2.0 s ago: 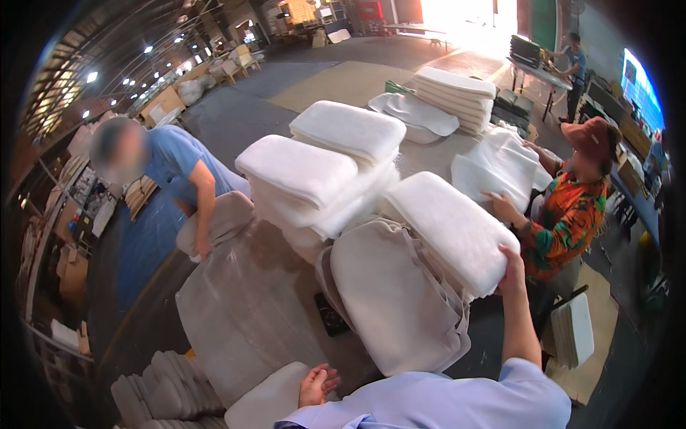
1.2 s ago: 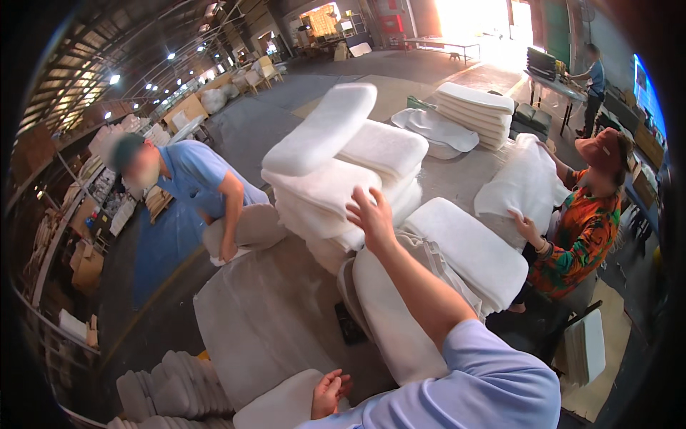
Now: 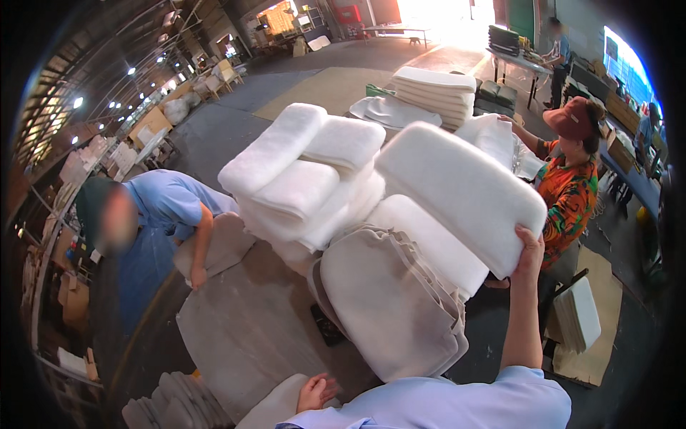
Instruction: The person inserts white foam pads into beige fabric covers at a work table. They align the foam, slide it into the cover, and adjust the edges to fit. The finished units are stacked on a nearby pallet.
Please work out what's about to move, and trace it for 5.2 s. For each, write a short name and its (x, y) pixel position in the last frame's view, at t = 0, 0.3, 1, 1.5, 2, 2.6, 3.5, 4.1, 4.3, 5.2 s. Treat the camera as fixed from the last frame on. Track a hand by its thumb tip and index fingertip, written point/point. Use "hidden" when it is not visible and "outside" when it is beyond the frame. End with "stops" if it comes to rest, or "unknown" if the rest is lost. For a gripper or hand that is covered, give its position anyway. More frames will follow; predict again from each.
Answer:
white foam pad: (461, 193) (407, 131) (286, 157) (306, 142) (316, 142) stops
white foam pad: (279, 405) (279, 405) (279, 405) (279, 405) (279, 405) (287, 416) (305, 417) stops
left hand: (323, 378)/(326, 374) (328, 374)/(331, 370) (299, 412)/(302, 405) outside outside/(303, 426) outside (287, 419)/(269, 408) (300, 425)/(283, 411) outside/(291, 417) (245, 426)/(259, 420)
right hand: (516, 228)/(519, 215) (427, 185)/(437, 176) (322, 259)/(321, 250) (280, 159)/(281, 172) (301, 176)/(296, 188) (305, 370)/(318, 363) (305, 414)/(289, 396) (299, 427)/(286, 409) outside/(291, 412) (332, 360)/(340, 359)

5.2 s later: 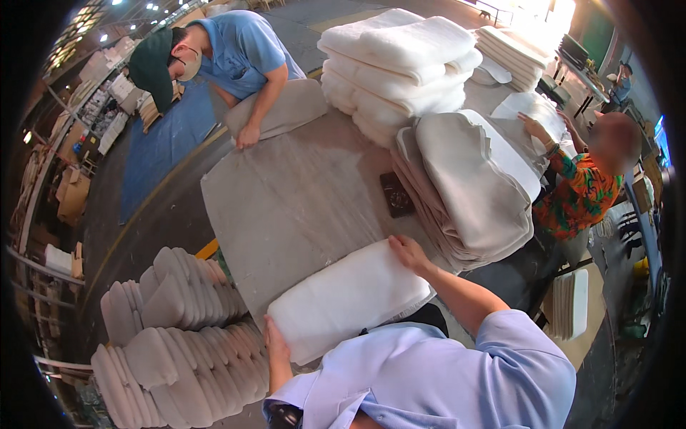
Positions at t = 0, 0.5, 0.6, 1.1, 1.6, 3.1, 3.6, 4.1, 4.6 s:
white foam pad: (347, 297) (344, 293) (341, 295) (360, 285) (362, 286) (360, 289) (354, 316) stops
beige fabric cover: (472, 178) (472, 178) (472, 178) (472, 178) (472, 178) (445, 163) (383, 207) (368, 197) (365, 229)
left hand: (260, 311)/(274, 308) (242, 314)/(263, 309) (235, 307)/(247, 302) (366, 297)/(352, 266) (363, 304)/(349, 272) (360, 306)/(351, 289) (316, 246)/(327, 235) (315, 238)/(317, 224) (319, 251)/(325, 243)
right hand: (390, 236)/(391, 241) (412, 235)/(403, 247) (410, 236)/(401, 247) (410, 240)/(406, 240) (412, 184)/(432, 157) (416, 154)/(401, 149) (438, 148)/(401, 149) (423, 180)/(407, 177) (417, 217)/(409, 210)

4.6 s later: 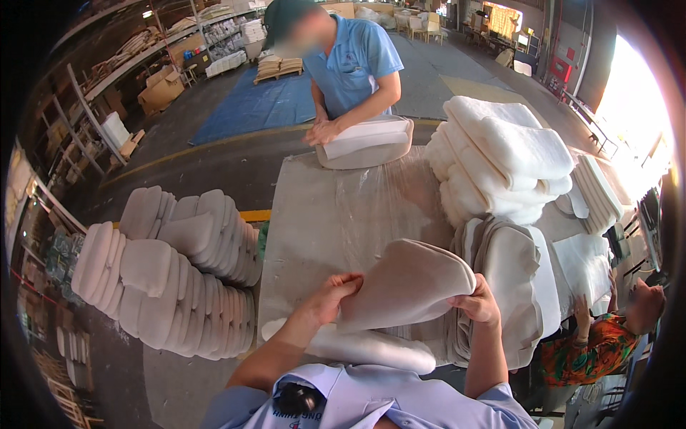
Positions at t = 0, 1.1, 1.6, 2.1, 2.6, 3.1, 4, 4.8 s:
beige fabric cover: (405, 285) (411, 286) (410, 307) (409, 314) (422, 328) (410, 323) (355, 323) (342, 331)
left hand: (358, 279)/(365, 276) (361, 297)/(368, 291) (371, 298)/(389, 287) (318, 299)/(353, 281) (362, 319)/(376, 314) (331, 323)/(339, 325) (284, 331)/(297, 324) (289, 328)/(291, 324)
right hand: (450, 300)/(447, 290) (457, 286)/(458, 273) (457, 301)/(455, 288) (480, 318)/(484, 304) (359, 262)/(354, 274) (341, 308)/(345, 324) (282, 318)/(289, 321) (296, 305)/(297, 298)

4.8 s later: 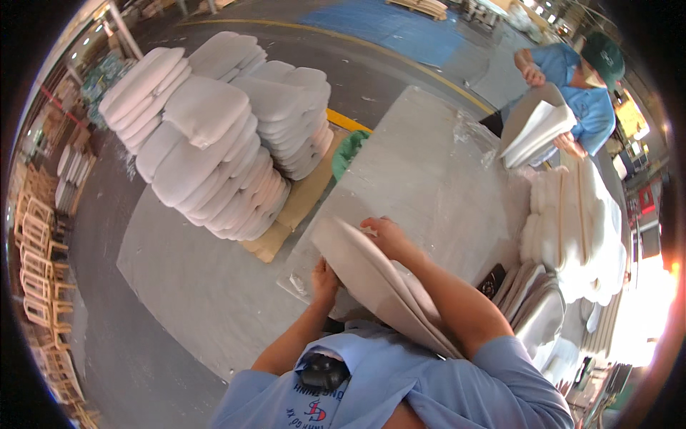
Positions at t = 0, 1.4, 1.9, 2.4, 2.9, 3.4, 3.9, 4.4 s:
beige fabric cover: (381, 284) (412, 286) (412, 278) (387, 283) (408, 316) (411, 335) (400, 351) (398, 349)
left hand: (332, 254)/(333, 249) (335, 260)/(342, 251) (332, 262)/(342, 253) (306, 246)/(312, 238) (408, 258)/(416, 252) (439, 352)/(440, 343) (388, 367)/(389, 389) (431, 348)/(436, 353)
right hand: (359, 236)/(360, 228) (484, 322)/(489, 318) (448, 338)/(458, 331) (442, 343)/(446, 338) (433, 349)/(440, 343) (416, 362)/(410, 350) (417, 359)/(402, 335) (420, 371)/(414, 368)

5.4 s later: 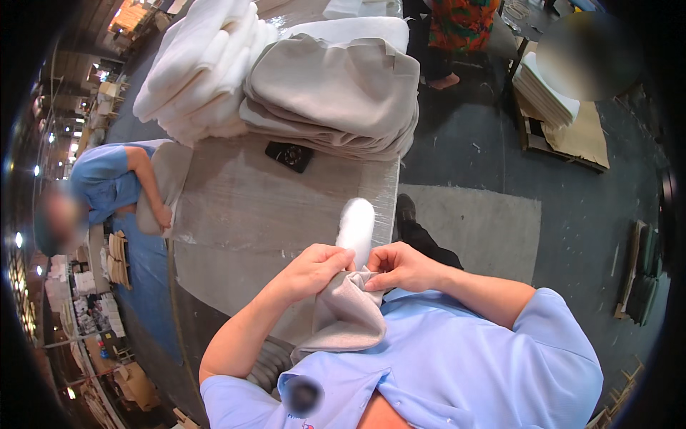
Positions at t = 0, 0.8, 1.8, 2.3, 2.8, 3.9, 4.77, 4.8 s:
white foam pad: (355, 231) (355, 231) (355, 231) (353, 205) hidden hidden hidden hidden
beige fabric cover: (343, 313) (348, 312) (348, 302) (338, 281) (335, 247) (358, 264) (352, 324) (351, 323)
left hand: (352, 262)/(351, 277) (354, 260)/(351, 256) (358, 258)/(360, 249) (354, 221)/(365, 204) (350, 194)/(352, 187) (373, 213)/(371, 219) (398, 286)/(395, 283) (397, 286)/(393, 283)
right hand: (368, 286)/(374, 281) (371, 280)/(366, 263) (374, 259)/(374, 258) (365, 221)/(361, 219) (355, 190)/(352, 196) (376, 211)/(372, 223) (407, 280)/(397, 292) (407, 279)/(396, 290)

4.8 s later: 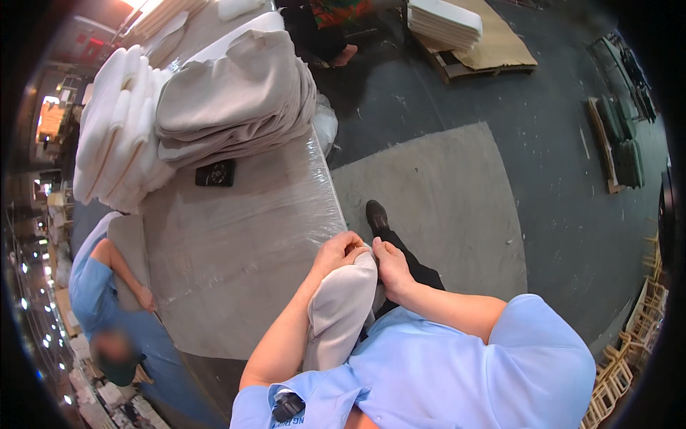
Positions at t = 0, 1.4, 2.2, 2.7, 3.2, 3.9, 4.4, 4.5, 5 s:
white foam pad: hidden hidden (193, 350) (272, 238) (339, 250) (330, 248) (328, 246) (329, 246) (346, 232)
beige fabric cover: (340, 309) (354, 314) (238, 322) (306, 314) (352, 311) (316, 314) (310, 310) (314, 311) (346, 300)
left hand: (368, 249)/(362, 248) (326, 325)/(330, 330) (271, 332)/(270, 323) (275, 289)/(285, 292) (321, 305)/(320, 308) (304, 281)/(315, 284) (303, 281)/(315, 285) (304, 280)/(315, 284) (319, 273)/(325, 282)
right hand: (375, 239)/(370, 255) (356, 206)/(363, 208) (251, 325)/(232, 295) (328, 357)/(319, 329) (358, 228)/(358, 231) (345, 264)/(343, 258) (338, 267)/(342, 261) (339, 269)/(342, 265) (360, 234)/(349, 241)

